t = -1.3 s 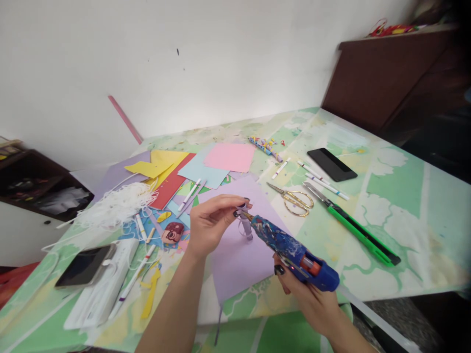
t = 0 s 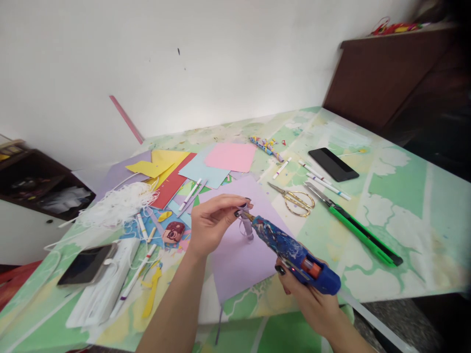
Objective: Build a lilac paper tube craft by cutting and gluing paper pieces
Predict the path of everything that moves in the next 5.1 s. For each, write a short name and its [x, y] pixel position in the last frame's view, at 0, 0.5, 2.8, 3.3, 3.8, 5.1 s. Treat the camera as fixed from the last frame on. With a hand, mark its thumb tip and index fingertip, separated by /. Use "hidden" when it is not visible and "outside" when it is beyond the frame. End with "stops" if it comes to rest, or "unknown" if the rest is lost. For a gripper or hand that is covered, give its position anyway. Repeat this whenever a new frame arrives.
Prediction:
blue hot glue gun: [294, 255] [295, 257] hidden hidden [435, 237] [435, 237]
right hand: [278, 266]/[282, 273] [278, 265]/[291, 282] unknown

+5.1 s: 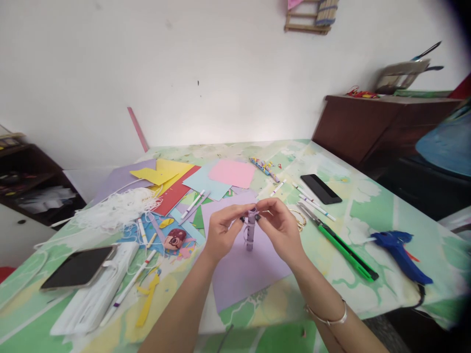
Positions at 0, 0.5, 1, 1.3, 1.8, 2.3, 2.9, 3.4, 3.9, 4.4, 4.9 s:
left hand: [243, 220]/[256, 207] [246, 218]/[256, 206] [244, 212]/[247, 197] [240, 206]/[241, 194] [225, 197]/[232, 192] [200, 196]/[198, 205] [245, 211]/[240, 209] [243, 210]/[239, 209] stops
right hand: [259, 216]/[260, 209] [257, 216]/[258, 208] [257, 209]/[259, 205] [244, 211]/[243, 207] [241, 219]/[240, 213] [242, 219]/[242, 215] [243, 219]/[242, 214] [241, 221]/[241, 214] stops

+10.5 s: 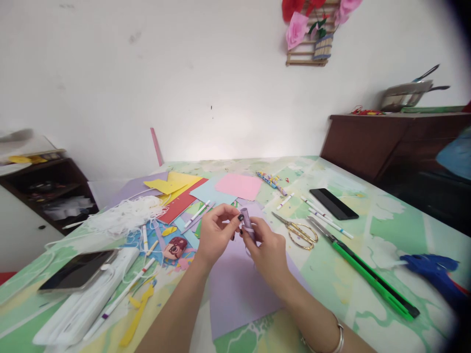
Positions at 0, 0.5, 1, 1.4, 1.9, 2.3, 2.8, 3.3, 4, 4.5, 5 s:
lilac paper tube craft: [250, 231] [249, 230] [248, 230] [249, 230] [248, 231] [249, 231] [249, 234] [250, 239] [250, 237] [258, 237] [263, 232]
left hand: [244, 216]/[240, 217] [245, 216]/[240, 217] [248, 221]/[239, 219] [246, 220]/[240, 219] [248, 219]/[240, 219] [247, 219]/[240, 219] [247, 219]/[240, 219] [248, 218]/[240, 218] [249, 218]/[240, 218] [229, 204]/[230, 204] [238, 209]/[235, 204]
right hand: [247, 232]/[245, 226] [247, 232]/[245, 225] [247, 233]/[247, 224] [246, 232]/[247, 224] [247, 233]/[247, 224] [247, 233]/[247, 224] [247, 232]/[248, 223] [246, 232]/[247, 224] [246, 232]/[246, 224] [250, 221]/[247, 214] [254, 218]/[255, 211]

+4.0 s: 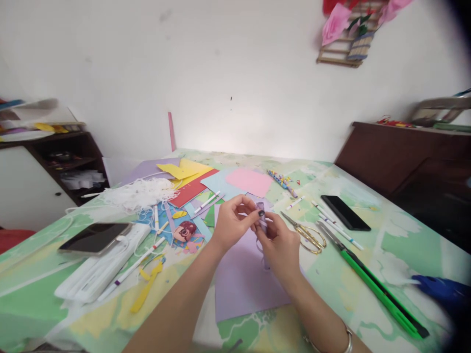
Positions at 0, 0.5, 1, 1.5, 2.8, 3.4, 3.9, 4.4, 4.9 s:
lilac paper tube craft: [263, 231] [271, 232] [275, 228] [275, 231] [273, 220] [276, 225] [277, 226] [244, 191] [240, 195]
left hand: [265, 213]/[256, 211] [247, 196]/[247, 196] [254, 202]/[250, 197] [257, 210]/[252, 205] [275, 235]/[272, 231] [272, 240]/[273, 242] [274, 242]/[275, 244] [249, 208]/[246, 203] [241, 207]/[241, 203]
right hand: [258, 226]/[259, 218] [266, 216]/[262, 209] [270, 213]/[270, 207] [269, 214]/[268, 208] [285, 209]/[286, 201] [303, 202]/[302, 200] [301, 202]/[302, 204] [293, 202]/[291, 201] [278, 209]/[279, 208]

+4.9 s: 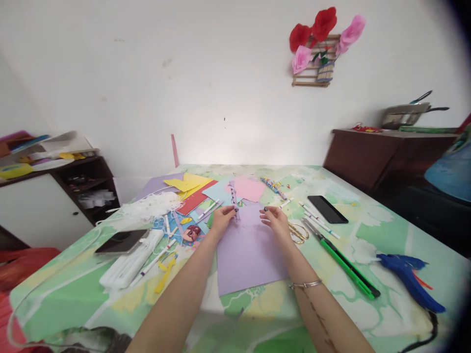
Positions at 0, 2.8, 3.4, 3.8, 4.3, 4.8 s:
left hand: [236, 211]/[237, 207] [235, 224]/[238, 214] [243, 213]/[242, 214] [245, 208]/[248, 208] [254, 216]/[255, 206] [252, 213]/[251, 210]
right hand: [264, 209]/[266, 209] [304, 253]/[294, 259] [247, 216]/[247, 209] [252, 214]/[251, 206] [255, 211]/[254, 209] [254, 212]/[255, 210]

